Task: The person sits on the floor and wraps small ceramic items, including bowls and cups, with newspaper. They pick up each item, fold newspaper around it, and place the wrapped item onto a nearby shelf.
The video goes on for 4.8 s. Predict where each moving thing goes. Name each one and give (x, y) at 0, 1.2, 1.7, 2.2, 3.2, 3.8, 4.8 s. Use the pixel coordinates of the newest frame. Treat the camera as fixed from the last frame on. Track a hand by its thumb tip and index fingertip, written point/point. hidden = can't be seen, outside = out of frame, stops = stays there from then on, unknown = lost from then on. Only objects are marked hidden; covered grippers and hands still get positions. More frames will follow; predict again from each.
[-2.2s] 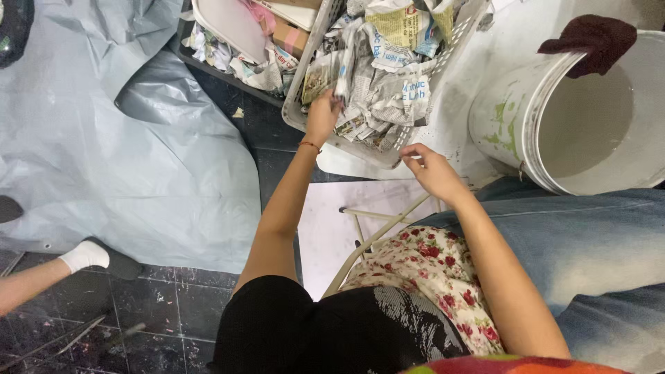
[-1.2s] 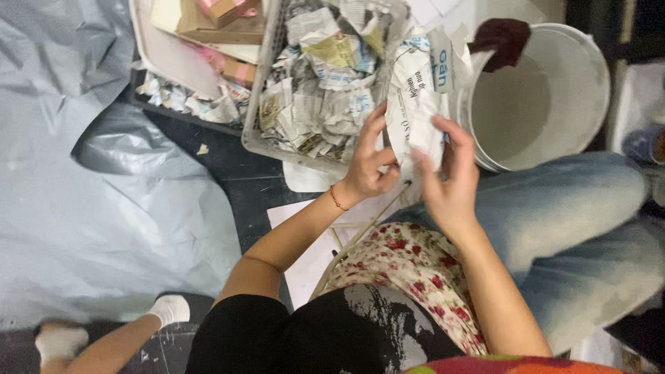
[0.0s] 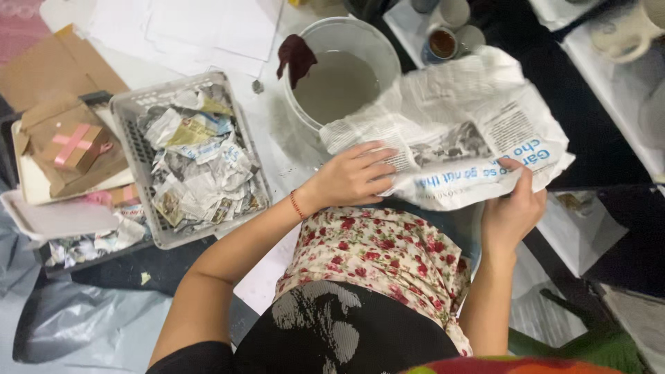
crumpled newspaper sheet: (452, 130) hidden hidden (591, 180) (496, 189) (495, 190) (538, 189)
white ceramic bowl with blue rim: hidden hidden hidden outside (526, 210) (518, 211) (521, 199)

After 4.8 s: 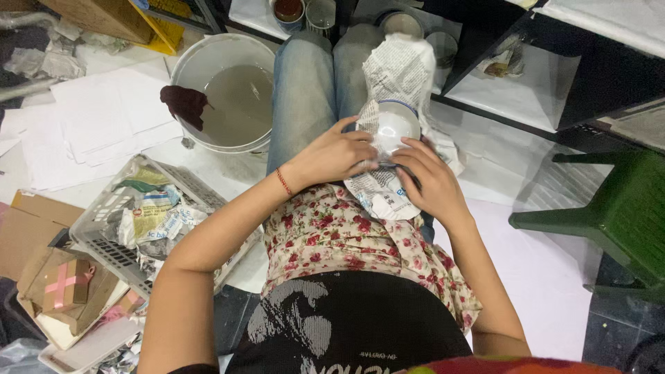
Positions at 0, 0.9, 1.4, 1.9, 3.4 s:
crumpled newspaper sheet: (400, 109) (399, 98) (399, 102) (389, 104) (388, 123)
left hand: (375, 169)/(371, 159) (383, 170)/(392, 143) (387, 149)/(377, 154) (377, 143)/(373, 131) (388, 167)/(380, 155)
right hand: (397, 173)/(395, 161) (397, 143)/(413, 117) (447, 125)/(440, 125) (385, 160)/(394, 151) (398, 139)/(401, 141)

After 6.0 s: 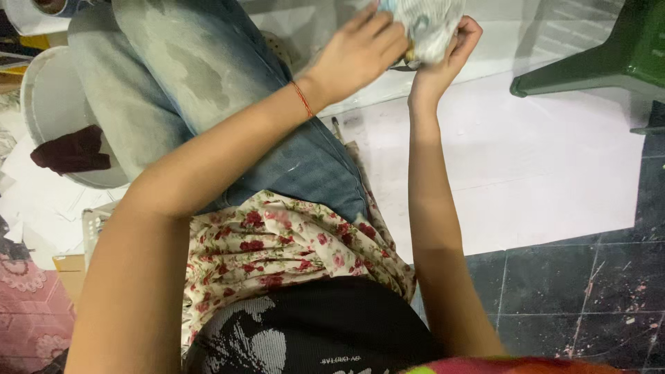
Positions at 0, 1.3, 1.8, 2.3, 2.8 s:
left hand: (385, 57)/(395, 43) (354, 5)/(357, 5) (375, 0)/outside (295, 147)/(302, 97) (112, 271)/(79, 234)
right hand: (455, 31)/(452, 22) outside outside (291, 123)/(308, 62) (105, 221)/(107, 189)

